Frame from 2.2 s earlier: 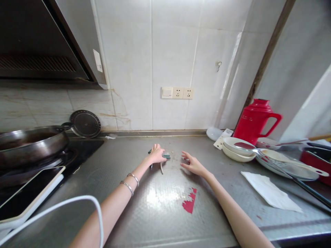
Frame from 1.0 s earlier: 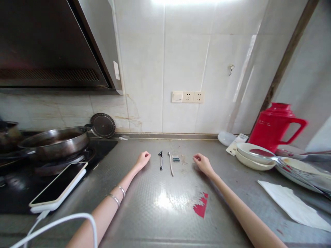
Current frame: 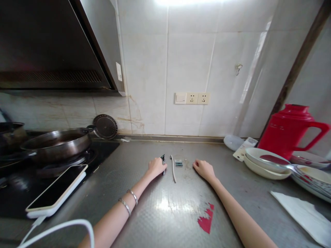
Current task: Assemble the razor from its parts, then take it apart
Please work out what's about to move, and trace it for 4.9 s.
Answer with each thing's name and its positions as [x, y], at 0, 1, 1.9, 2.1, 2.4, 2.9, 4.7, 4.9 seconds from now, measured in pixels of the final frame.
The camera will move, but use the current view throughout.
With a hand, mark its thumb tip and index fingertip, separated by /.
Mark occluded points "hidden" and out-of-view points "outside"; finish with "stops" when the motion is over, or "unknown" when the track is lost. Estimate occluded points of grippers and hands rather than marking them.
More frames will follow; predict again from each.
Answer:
black and silver razor handle: [164, 165] [168, 167] [167, 167] [167, 167] [167, 167] [166, 162] [159, 158] [159, 158]
left hand: [165, 164]/[161, 165] [165, 160]/[162, 164] [152, 158]/[151, 162] [155, 157]/[154, 161] [169, 161]/[164, 163] [169, 159]/[168, 162] [160, 149]/[161, 158] [161, 149]/[161, 158]

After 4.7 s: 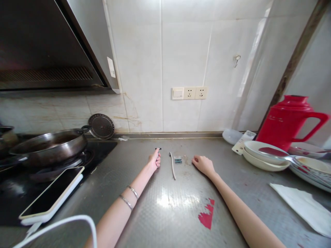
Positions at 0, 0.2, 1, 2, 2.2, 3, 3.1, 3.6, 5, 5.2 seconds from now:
black and silver razor handle: [157, 156] [157, 156] [159, 153] [164, 156] [164, 155] [166, 155] stops
white toothbrush: [172, 165] [172, 165] [172, 165] [173, 166] [172, 165] [185, 145] [184, 146] [181, 151] stops
left hand: [159, 147]/[160, 156] [159, 147]/[160, 156] [159, 145]/[164, 151] [168, 154]/[165, 152] [168, 154]/[166, 152] [170, 155]/[167, 154] [170, 156]/[167, 155] [170, 157]/[168, 156] stops
right hand: [194, 159]/[196, 164] [194, 160]/[196, 164] [195, 160]/[196, 164] [174, 163]/[177, 167] [171, 163]/[175, 164] [192, 149]/[188, 147] [191, 150]/[187, 148] [188, 152]/[185, 150] stops

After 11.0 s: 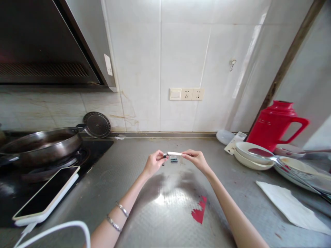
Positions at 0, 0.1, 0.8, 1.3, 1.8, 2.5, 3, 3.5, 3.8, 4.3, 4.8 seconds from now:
white toothbrush: [179, 154] [180, 154] [180, 153] [172, 161] [176, 164] [181, 160] [175, 163] [169, 166] [174, 161] [171, 161] [170, 164]
left hand: [167, 159]/[164, 158] [167, 159]/[164, 158] [170, 160]/[166, 158] [166, 158]/[165, 160] [166, 159]/[169, 161] [168, 160]/[169, 164] [168, 161]/[169, 165] [166, 159]/[166, 164] [166, 160]/[167, 164] [164, 158]/[165, 162] [162, 157]/[163, 161]
right hand: [183, 156]/[181, 156] [184, 155]/[182, 155] [180, 154]/[177, 148] [172, 166]/[171, 159] [176, 168]/[176, 161] [180, 168]/[180, 161] unknown

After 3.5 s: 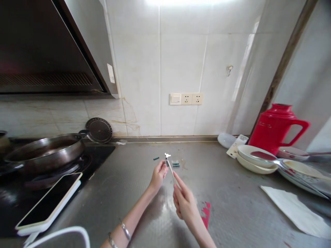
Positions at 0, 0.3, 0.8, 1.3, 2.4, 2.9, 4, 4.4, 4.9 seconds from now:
white toothbrush: [172, 171] [176, 166] [173, 166] [172, 170] [175, 166] [174, 170] [177, 164] [179, 165] [180, 168]
right hand: [175, 179]/[176, 170] [176, 174]/[178, 165] [173, 173]/[174, 164] [173, 175]/[174, 167] [175, 173]/[176, 164] [174, 175]/[175, 166] [177, 172]/[178, 163] [180, 171]/[180, 162] [181, 175]/[180, 166]

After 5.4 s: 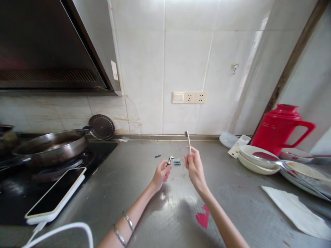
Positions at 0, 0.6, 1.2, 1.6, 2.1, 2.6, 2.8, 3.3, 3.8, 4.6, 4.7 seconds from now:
white toothbrush: [190, 147] [186, 150] [181, 155] [183, 155] [181, 157] [183, 158] [179, 156] [180, 156] [182, 156] [183, 156] [179, 157]
right hand: [189, 154]/[187, 149] [190, 148]/[185, 156] [186, 151]/[189, 161] [189, 152]/[188, 160] [187, 153]/[184, 155] [188, 154]/[186, 155] [186, 153]/[184, 151] [187, 153]/[186, 150] [188, 153]/[187, 153] [186, 150]/[191, 159] [185, 151]/[190, 160]

